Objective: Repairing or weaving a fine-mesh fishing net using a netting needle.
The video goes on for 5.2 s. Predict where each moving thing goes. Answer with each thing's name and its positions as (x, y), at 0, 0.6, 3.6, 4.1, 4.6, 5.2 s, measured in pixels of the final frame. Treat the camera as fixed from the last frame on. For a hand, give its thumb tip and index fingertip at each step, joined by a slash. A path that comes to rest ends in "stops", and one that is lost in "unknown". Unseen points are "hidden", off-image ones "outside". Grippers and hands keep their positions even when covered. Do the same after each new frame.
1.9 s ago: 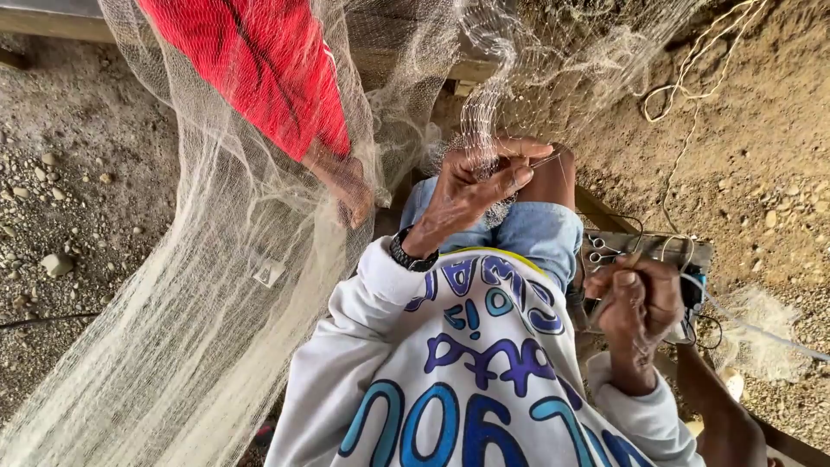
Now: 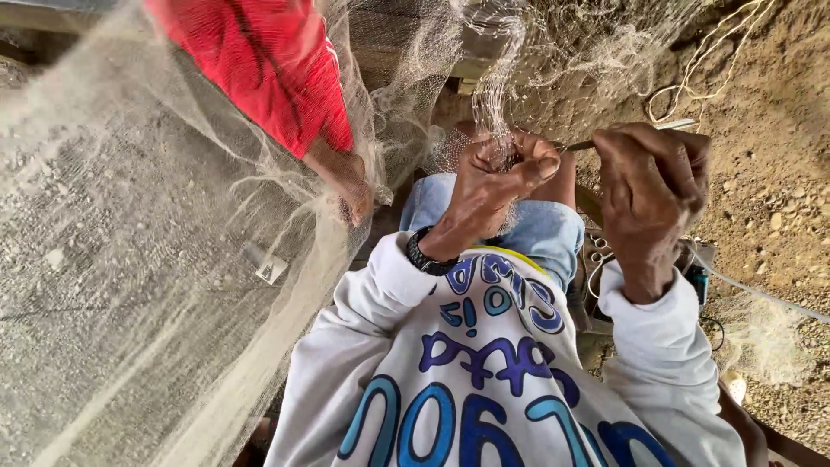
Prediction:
long slender netting needle: (622, 135) (627, 131) (728, 133) (732, 136) (720, 129) (725, 132)
left hand: (520, 149)/(552, 156) (533, 152)/(558, 161) (548, 175)/(520, 186) (513, 132)/(539, 133) (488, 125)/(550, 141) (525, 136)/(529, 138)
right hand: (599, 129)/(607, 135) (604, 129)/(606, 133) (634, 145)/(628, 164) (638, 149)/(636, 165) (635, 147)/(628, 156) (615, 174)/(613, 172)

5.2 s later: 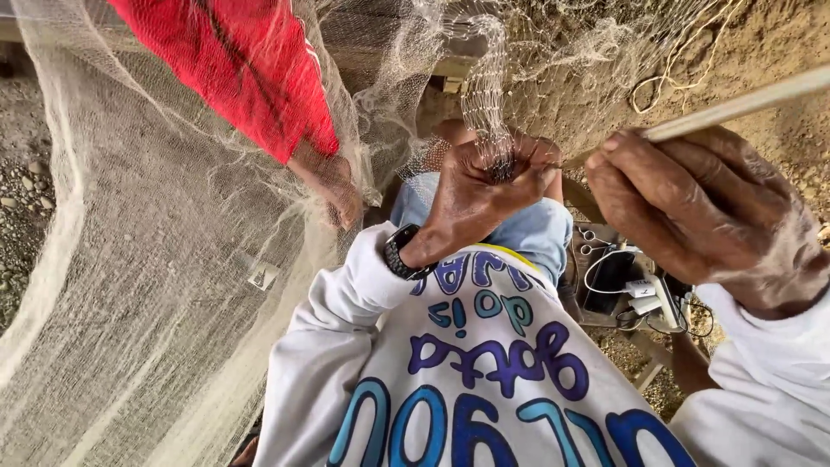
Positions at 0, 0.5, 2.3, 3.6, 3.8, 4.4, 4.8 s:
fine-mesh white fishing net: (486, 106) (488, 98) (494, 98) (484, 113) (488, 115) (473, 118) (456, 123)
long slender netting needle: (700, 119) (673, 109) hidden hidden hidden (515, 257) (613, 243)
left hand: (506, 132)/(511, 134) (555, 172)/(542, 174) (502, 120)/(506, 128) (477, 166)/(533, 152) (494, 175)/(551, 168) (522, 188)/(570, 200) (527, 177)/(553, 200)
right hand: (594, 166)/(593, 164) (590, 178)/(585, 179) (523, 353)/(517, 343) (556, 286)/(548, 277) (568, 276)/(559, 261) (524, 273)/(520, 259) (588, 259)/(586, 244)

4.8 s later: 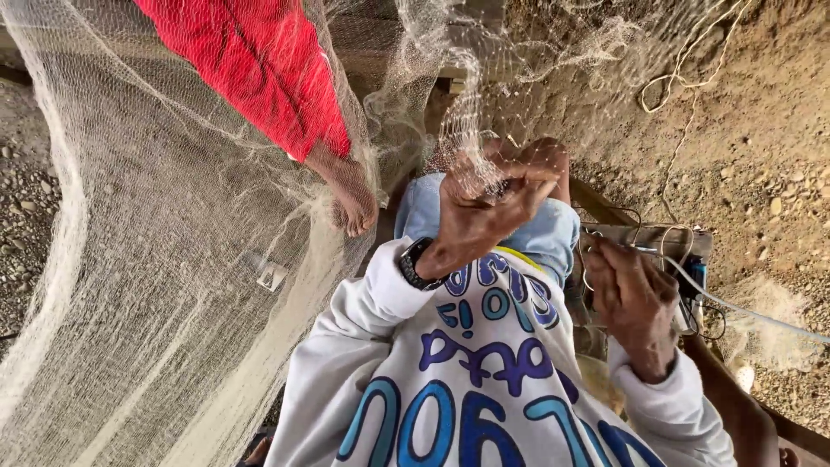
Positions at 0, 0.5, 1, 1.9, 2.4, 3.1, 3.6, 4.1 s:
fine-mesh white fishing net: (464, 127) (465, 138) (470, 120) (488, 113) (513, 137) (469, 109) (478, 108) (465, 109)
long slender netting needle: (622, 246) (508, 327) (534, 264) (577, 158) (624, 262) (807, 175) (590, 169) (593, 192)
left hand: (535, 180)/(562, 203) (519, 149)/(539, 179) (482, 196)/(503, 181) (504, 159)/(514, 156) (521, 159)/(574, 169) (530, 176)/(548, 161) (507, 158)/(539, 137) (520, 162)/(529, 130)
right hand: (597, 263)/(595, 248) (492, 336)/(483, 306) (776, 175)/(732, 160) (554, 265)/(590, 285) (651, 300)/(640, 277) outside (558, 192)/(558, 169) (561, 218)/(555, 197)

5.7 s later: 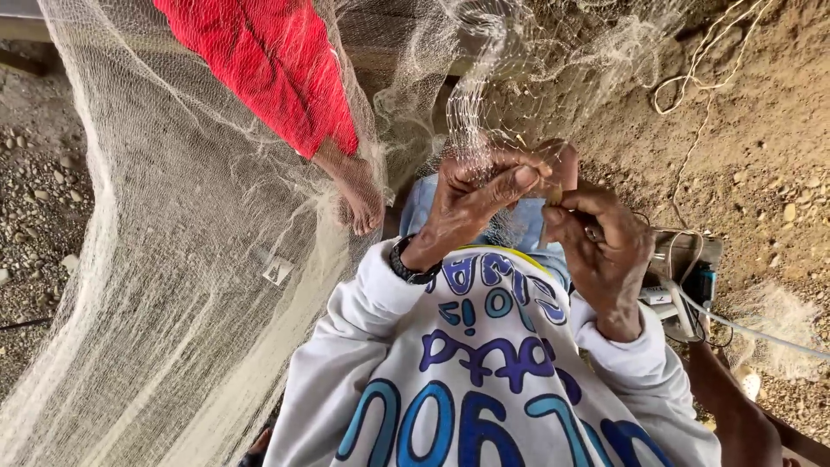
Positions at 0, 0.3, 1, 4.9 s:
fine-mesh white fishing net: (468, 114) (486, 122) (466, 115) (488, 115)
left hand: (526, 188)/(494, 148) (542, 195)/(506, 161) (455, 129)/(552, 165) (547, 189)/(550, 166)
right hand: (561, 213)/(565, 206) (577, 184)/(579, 179) unknown

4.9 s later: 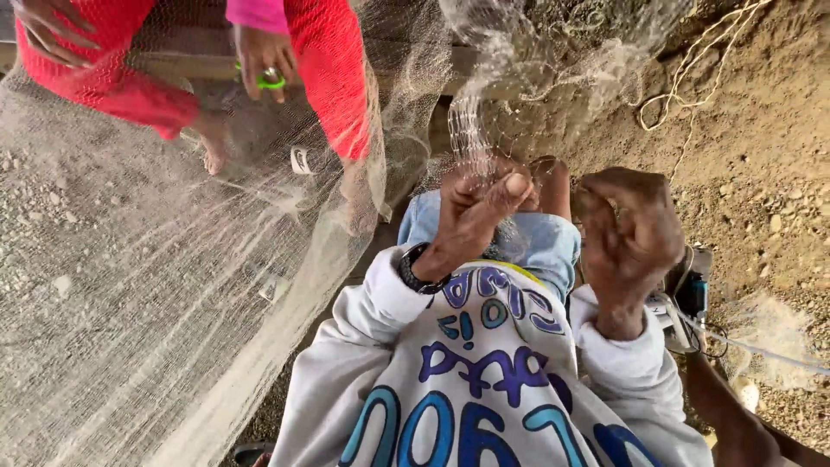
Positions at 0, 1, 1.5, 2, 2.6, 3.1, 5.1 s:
fine-mesh white fishing net: (469, 125) (491, 117) (490, 117) (405, 86) (390, 96) (400, 92) (455, 136)
long slender netting needle: hidden (575, 174) (656, 361) (653, 279) (648, 125) (657, 75) (590, 296)
left hand: (526, 193)/(528, 171) (547, 180)/(549, 182) (517, 189)/(524, 194) (479, 148)/(487, 137) (374, 161)/(468, 115) (390, 158)/(480, 156) (456, 178)/(499, 166)
right hand: (587, 191)/(589, 177) (562, 213)/(559, 208) (779, 393)/(778, 382) (601, 286)/(579, 277) (595, 127)/(593, 128) (573, 87)/(562, 101) (620, 294)/(615, 281)

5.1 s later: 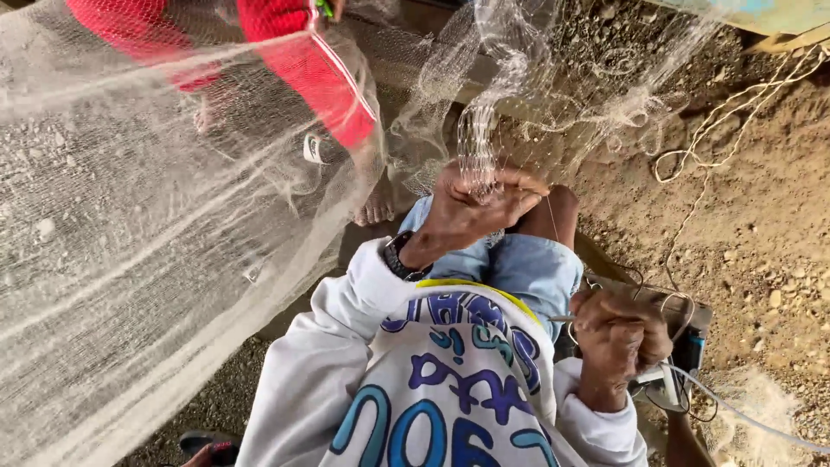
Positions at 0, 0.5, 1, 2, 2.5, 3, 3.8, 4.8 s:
fine-mesh white fishing net: (477, 132) (469, 145) (480, 102) (519, 98) (548, 121) (529, 134) (505, 137) (502, 141)
long slender netting needle: (590, 319) hidden hidden (578, 188) (621, 211) (640, 216) (682, 241) hidden
left hand: (470, 176)/(516, 170) (508, 210)/(522, 178) (472, 225)/(508, 156) (487, 138)/(557, 151) (528, 172)/(587, 195) (528, 180)/(552, 188) (537, 191)/(528, 197) (568, 212)/(538, 198)
right hand: (623, 321)/(619, 307) (462, 348)/(441, 328) (539, 178)/(538, 168) (551, 226)/(576, 239) (665, 214)/(650, 192) (665, 219)/(652, 194) (723, 242)/(739, 227) (589, 311)/(588, 260)

